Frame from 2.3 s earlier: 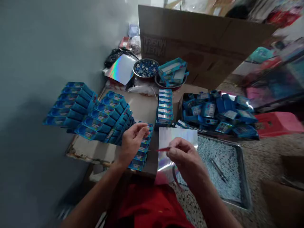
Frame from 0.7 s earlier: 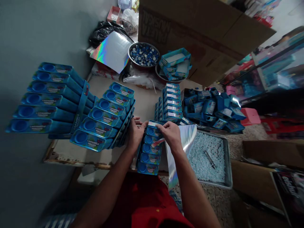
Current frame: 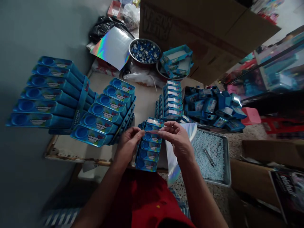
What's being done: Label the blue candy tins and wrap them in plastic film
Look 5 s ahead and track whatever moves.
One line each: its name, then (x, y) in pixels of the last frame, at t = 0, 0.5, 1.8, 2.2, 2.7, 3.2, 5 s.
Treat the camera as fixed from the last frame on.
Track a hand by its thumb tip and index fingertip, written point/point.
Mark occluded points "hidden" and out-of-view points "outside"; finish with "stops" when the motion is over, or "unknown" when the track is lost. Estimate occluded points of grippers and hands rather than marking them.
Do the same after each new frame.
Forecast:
holographic label sheet: (180, 146) (180, 146) (182, 154) (186, 150) (185, 149) (186, 144) (186, 144)
holographic label strip: hidden hidden hidden hidden hidden (198, 143) (150, 137)
left hand: (147, 131)/(144, 135) (143, 124)/(142, 127) (175, 130)/(175, 126) (174, 130)/(174, 129) (175, 127)/(175, 128) (182, 125)/(188, 137) (138, 133)/(137, 133)
right hand: (159, 132)/(165, 125) (156, 128)/(160, 127) (182, 125)/(179, 125) (184, 128)/(180, 124) (186, 140)/(182, 138) (206, 144)/(204, 148) (158, 133)/(162, 139)

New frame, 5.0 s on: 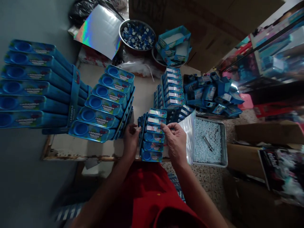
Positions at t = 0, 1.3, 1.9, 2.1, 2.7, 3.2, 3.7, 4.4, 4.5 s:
holographic label sheet: (188, 133) (188, 133) (188, 133) (191, 136) (185, 139) (185, 140) (188, 136) stops
holographic label strip: hidden hidden hidden hidden hidden hidden (209, 137) (152, 152) (149, 149)
holographic label strip: hidden hidden hidden hidden hidden hidden (221, 151) (162, 173) (157, 168)
left hand: (140, 126)/(138, 126) (145, 135)/(142, 140) (157, 137)/(151, 133) (196, 127)/(197, 124) (184, 120)/(182, 121) (180, 120)/(178, 122) (195, 124)/(194, 131) (149, 151)/(145, 152) (145, 147)/(142, 148)
right hand: (163, 123)/(166, 129) (157, 136)/(163, 132) (178, 138)/(177, 136) (201, 128)/(198, 126) (193, 122)/(188, 115) (193, 133)/(188, 128) (218, 139)/(212, 141) (160, 151)/(159, 154) (156, 147)/(155, 151)

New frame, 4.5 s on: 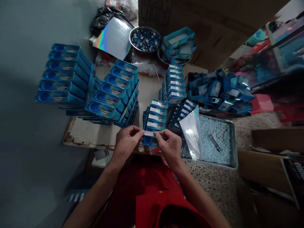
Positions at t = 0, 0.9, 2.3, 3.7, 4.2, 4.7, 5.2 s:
pack of six blue candy tins: (155, 123) (155, 123) (155, 123) (154, 126) (168, 104) (185, 67) (185, 67)
holographic label strip: (157, 103) (157, 103) (157, 103) (156, 104) (162, 76) (179, 46) (179, 46)
holographic label strip: (156, 110) (156, 110) (156, 110) (155, 111) (163, 86) (180, 52) (180, 52)
holographic label strip: (154, 117) (154, 117) (154, 117) (154, 118) (163, 96) (182, 58) (182, 58)
holographic label strip: (153, 125) (153, 125) (153, 125) (153, 125) (165, 104) (183, 65) (183, 65)
holographic label strip: (149, 134) (152, 133) (153, 133) (152, 133) (166, 115) (184, 72) (184, 72)
holographic label strip: (156, 151) (159, 149) (148, 142) (150, 141) (168, 125) (186, 80) (186, 80)
left hand: (145, 130)/(143, 133) (143, 132)/(137, 131) (144, 139)/(142, 143) (143, 112)/(146, 110) (155, 93)/(160, 95) (164, 78)/(162, 76) (196, 115)/(193, 112)
right hand: (155, 132)/(155, 137) (161, 132)/(167, 133) (153, 140)/(164, 137) (171, 117)/(168, 109) (184, 89)/(182, 76) (216, 62)/(203, 63) (213, 112)/(210, 109)

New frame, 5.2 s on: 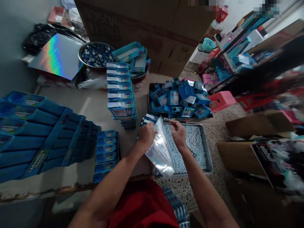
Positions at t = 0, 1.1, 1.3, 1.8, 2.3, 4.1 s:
holographic label sheet: (161, 148) (148, 151) (146, 153) (144, 148) (142, 151) (142, 151)
holographic label strip: hidden hidden hidden hidden (146, 146) (103, 135)
left hand: (156, 131)/(154, 128) (138, 127)/(142, 127) (139, 129)/(143, 129) (138, 128)/(143, 128) (125, 133)/(131, 131) (100, 137)/(97, 141)
right hand: (171, 125)/(169, 122) (156, 142)/(156, 141) (147, 136)/(145, 126) (148, 138)/(147, 137) (143, 147)/(146, 145) (106, 130)/(114, 129)

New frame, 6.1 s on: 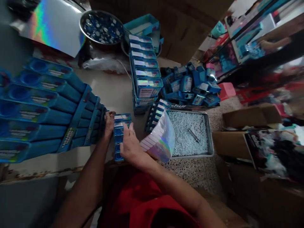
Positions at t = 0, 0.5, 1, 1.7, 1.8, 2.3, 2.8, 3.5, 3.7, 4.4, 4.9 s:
holographic label sheet: (160, 138) (162, 138) (160, 143) (156, 140) (155, 137) (160, 131) (164, 128) stops
holographic label strip: hidden hidden hidden hidden hidden (176, 126) (151, 138) hidden hidden (133, 167) (132, 157)
left hand: (115, 114)/(115, 114) (153, 130)/(150, 125) (154, 125)/(154, 127) (154, 122)/(155, 126) (154, 122)/(155, 126) (155, 120)/(153, 115) (150, 136)/(146, 126) (121, 137)/(119, 128) (124, 149)/(125, 135) (130, 178)/(134, 159) (124, 159)/(126, 150)
right hand: (122, 144)/(124, 124) (173, 130)/(168, 127) (163, 128)/(156, 123) (164, 127)/(160, 124) (165, 129)/(165, 127) (176, 132)/(174, 126) (148, 156)/(146, 132) (141, 163)/(141, 149) (146, 157)/(146, 147) (129, 172)/(132, 172) (139, 157)/(144, 160)

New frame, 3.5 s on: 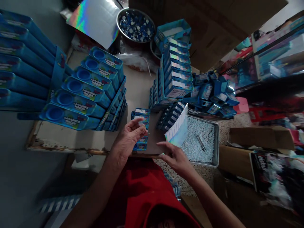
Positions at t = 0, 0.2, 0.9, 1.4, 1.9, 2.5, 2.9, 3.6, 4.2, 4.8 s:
holographic label strip: hidden hidden (155, 156) (151, 147) (140, 142) (135, 124) stops
holographic label strip: hidden hidden hidden hidden hidden hidden hidden hidden (152, 128) (137, 137)
left hand: (147, 128)/(143, 119) (149, 139)/(147, 127) (151, 165)/(153, 150) (145, 148)/(144, 140) (137, 141)/(133, 139) (130, 123)/(129, 119) (131, 123)/(130, 120) unknown
right hand: (158, 155)/(158, 143) (163, 150)/(163, 141) (153, 159)/(154, 160) (157, 149)/(159, 153) (147, 140)/(148, 144) (141, 123)/(144, 127) (141, 123)/(143, 127) (143, 123)/(150, 129) (151, 114)/(150, 124) (143, 137)/(149, 130)

